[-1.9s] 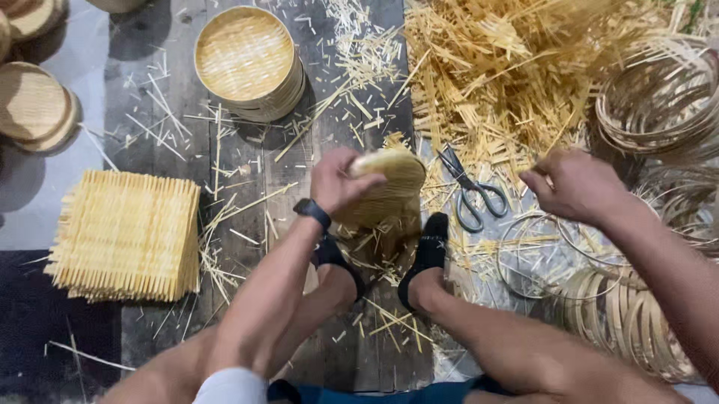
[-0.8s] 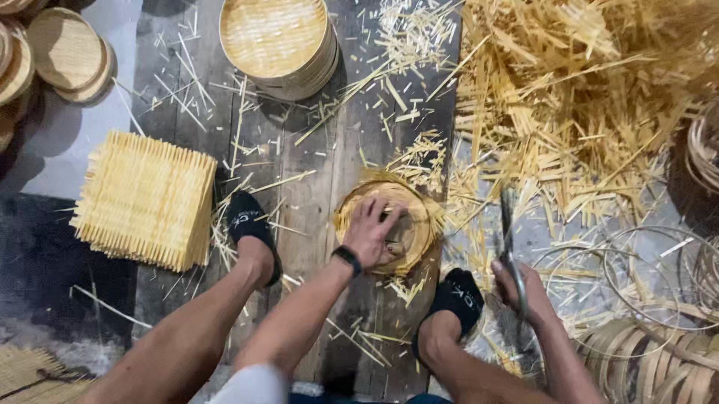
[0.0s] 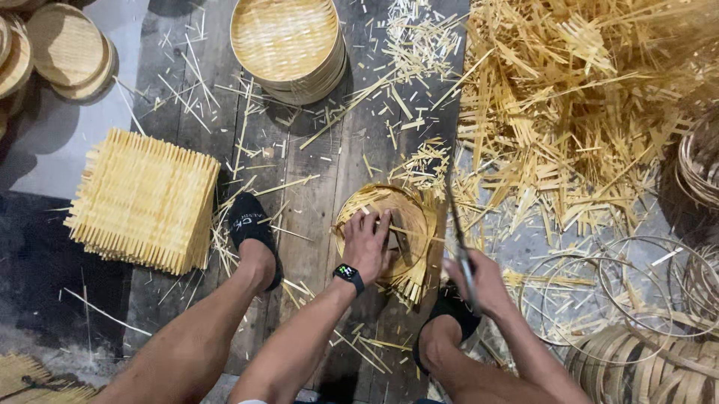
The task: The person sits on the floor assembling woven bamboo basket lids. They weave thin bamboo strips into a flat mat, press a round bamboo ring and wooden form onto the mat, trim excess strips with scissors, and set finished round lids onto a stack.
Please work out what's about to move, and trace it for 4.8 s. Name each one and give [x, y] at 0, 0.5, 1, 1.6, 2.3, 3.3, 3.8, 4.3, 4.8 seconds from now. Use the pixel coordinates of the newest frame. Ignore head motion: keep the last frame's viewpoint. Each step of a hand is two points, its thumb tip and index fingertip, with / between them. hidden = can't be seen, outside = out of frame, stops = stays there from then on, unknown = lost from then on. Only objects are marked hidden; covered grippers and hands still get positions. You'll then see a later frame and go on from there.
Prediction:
large metal scissors: [462, 249] [468, 239] [468, 234] [465, 228] [461, 223] [457, 222] [454, 221] [447, 219] [434, 214]
round wooden form with handle: [385, 232] [402, 235] [401, 236] [401, 241] [406, 244] [396, 237] stops
round woven bamboo lid: [384, 233] [401, 236] [399, 235] [399, 240] [405, 244] [395, 237] stops
left hand: [389, 251]/[387, 210] [412, 254]/[397, 208] [404, 256]/[402, 209] [398, 261]/[411, 211] [407, 273]/[409, 209] [402, 267]/[392, 205] [382, 267]/[408, 215] [414, 265]/[413, 226] [403, 272]/[424, 237]
right hand: [445, 264]/[458, 271] [478, 255]/[494, 253] [472, 242]/[487, 230] [476, 236]/[486, 226] [475, 233]/[489, 217] [465, 236]/[482, 219] [464, 232]/[481, 217] [461, 235]/[476, 214] [473, 230]/[477, 218]

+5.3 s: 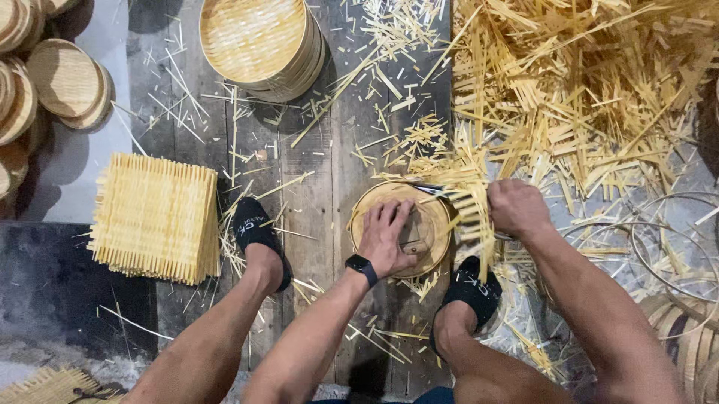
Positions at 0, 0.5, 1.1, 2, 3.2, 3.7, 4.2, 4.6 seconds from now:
large metal scissors: [449, 192] [471, 193] [526, 158] [546, 174] stops
round wooden form with handle: [401, 229] [399, 232] [396, 231] [413, 243] [415, 229] [420, 216] [426, 197] [486, 219]
round woven bamboo lid: [401, 229] [399, 233] [396, 232] [416, 241] [416, 231] [408, 215] [413, 189] [368, 205]
left hand: [414, 256]/[411, 198] [403, 264]/[423, 215] [398, 263]/[420, 214] [415, 194]/[407, 188] [394, 258]/[397, 254] [379, 216]/[380, 198] [380, 191]/[383, 177] [329, 170]/[324, 174]
right hand: [493, 200]/[498, 196] [487, 207]/[500, 202] [521, 165]/[539, 155] [447, 217]/[455, 221] [450, 251]/[452, 260] [409, 251]/[451, 180] [422, 233]/[459, 183] [511, 242]/[511, 206]

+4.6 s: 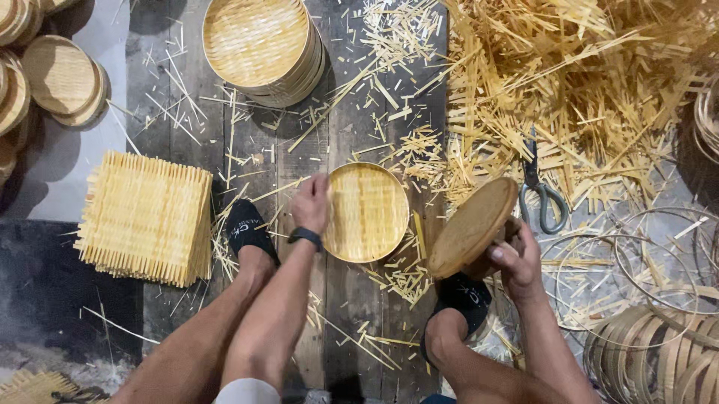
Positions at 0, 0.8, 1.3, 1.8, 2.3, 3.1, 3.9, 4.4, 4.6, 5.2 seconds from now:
round wooden form with handle: [476, 229] [463, 240] [467, 243] [425, 232] [404, 205] hidden hidden hidden hidden hidden
round woven bamboo lid: [363, 212] [274, 29] [251, 27] [249, 33] stops
woven bamboo mat: [144, 215] [144, 215] [144, 215] [144, 215] [141, 207] [390, 207] [390, 215] stops
thin bamboo ring: hidden hidden hidden hidden hidden hidden outside [709, 373] [692, 336] [486, 343]
left hand: [325, 176]/[320, 180] [284, 106]/[295, 91] [271, 89]/[278, 82] [382, 181]/[387, 188] [206, 201]/[171, 187] [392, 279]/[404, 256] [325, 212]/[306, 197] [306, 202]/[280, 186] [387, 200]/[383, 187] [397, 170]/[409, 232]
right hand: [500, 251]/[500, 217] [484, 261]/[486, 228] [489, 263]/[491, 232] [467, 228]/[446, 218] [449, 242]/[441, 247] [447, 214]/[448, 205] [594, 265]/[629, 256] [718, 301]/outside [687, 253]/[687, 244] [424, 253]/[417, 239]

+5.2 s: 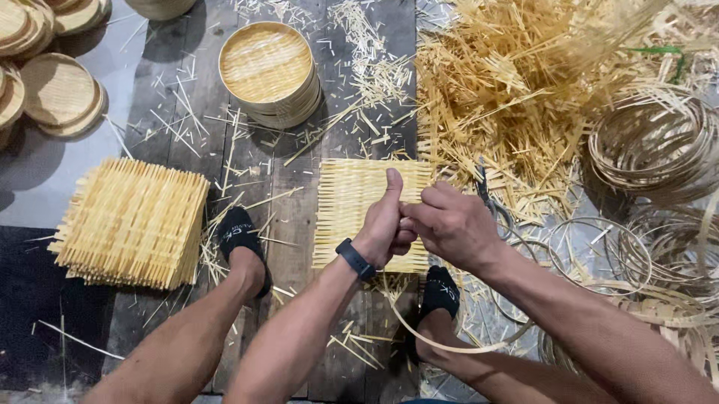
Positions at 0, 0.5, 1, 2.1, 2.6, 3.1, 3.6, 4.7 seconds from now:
woven bamboo mat: [371, 214] [371, 214] [371, 214] [371, 214] [371, 214] [371, 214] [371, 214] [391, 211]
thin bamboo ring: [461, 281] [390, 186] [380, 224] [376, 216] [372, 225] [372, 224] [373, 226] [385, 225]
left hand: [388, 169]/[396, 217] [313, 166]/[334, 174] [330, 178]/[333, 193] [327, 204]/[326, 200] [327, 217]/[321, 213] [329, 215]/[325, 213] [331, 216]/[326, 215] [377, 184]/[378, 179]
right hand: [411, 225]/[406, 212] [389, 254]/[393, 240] [432, 172]/[423, 202] [420, 213]/[424, 208] [416, 222]/[421, 219] [416, 222]/[421, 218] [418, 225]/[424, 220] [351, 267]/[352, 241]

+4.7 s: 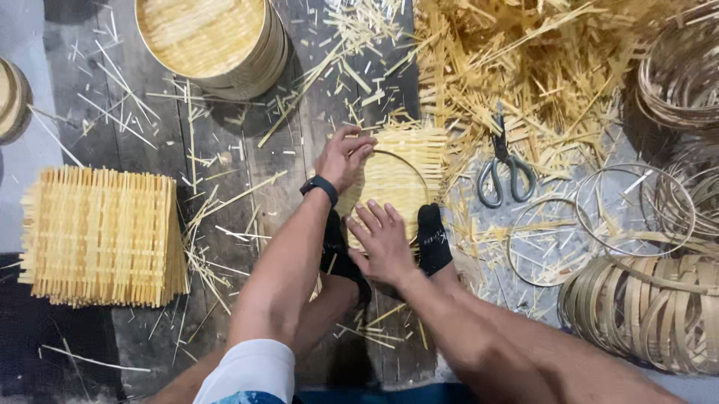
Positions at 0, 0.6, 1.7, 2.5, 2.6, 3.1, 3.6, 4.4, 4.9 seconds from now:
large metal scissors: [503, 164] [503, 164] [503, 164] [503, 164] [503, 164] [503, 164] [492, 174] [444, 195] [432, 189]
round wooden form with handle: hidden hidden hidden hidden hidden [361, 194] [356, 197] [378, 200] [379, 201]
woven bamboo mat: [391, 189] [380, 202] [373, 200] [383, 194] [379, 194] [363, 204] [358, 199] [376, 201] [378, 202]
thin bamboo ring: [385, 200] [380, 205] [375, 203] [383, 199] [378, 197] [361, 200] [355, 200] [377, 201] [378, 202]
left hand: [371, 148]/[372, 140] [370, 143]/[361, 158] [330, 169]/[328, 179] [364, 140]/[354, 151] [373, 150]/[355, 147] [342, 235]/[348, 214] [377, 198]/[323, 168] [407, 213]/[376, 172] [406, 218]/[377, 176]
right hand: [353, 250]/[349, 221] [398, 152]/[397, 154] [332, 155]/[352, 156] [364, 231]/[366, 204] [367, 228]/[368, 204] [522, 181]/[527, 170] [479, 196]/[497, 183] [456, 203]/[468, 194] [438, 199]/[457, 184]

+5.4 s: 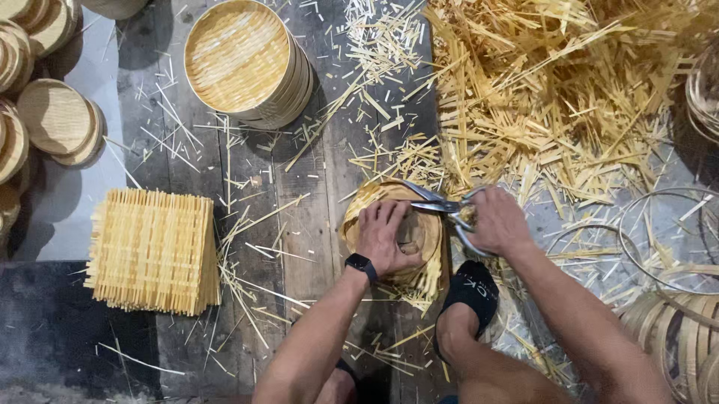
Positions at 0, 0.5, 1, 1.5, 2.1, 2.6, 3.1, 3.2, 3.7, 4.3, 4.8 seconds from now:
large metal scissors: [452, 210] [448, 207] [451, 207] [457, 205] [449, 196] [452, 210] [455, 207] [454, 208] [451, 211] [454, 207] [476, 189]
left hand: [421, 258]/[409, 204] [411, 241]/[394, 196] [392, 245]/[411, 205] [406, 263]/[387, 200] [406, 262]/[392, 199] [397, 269]/[402, 206] [387, 245]/[400, 200] [391, 251]/[405, 207] [389, 253]/[411, 213] [416, 264]/[415, 212] [412, 270]/[425, 229]
right hand: [452, 225]/[473, 205] [462, 221]/[481, 203] [467, 215]/[478, 213] [480, 213]/[489, 196] [460, 209]/[481, 201] [465, 209]/[470, 193] [468, 212]/[482, 195] [463, 217]/[484, 198] [450, 220]/[474, 199] [468, 217]/[486, 209] [481, 210]/[497, 208]

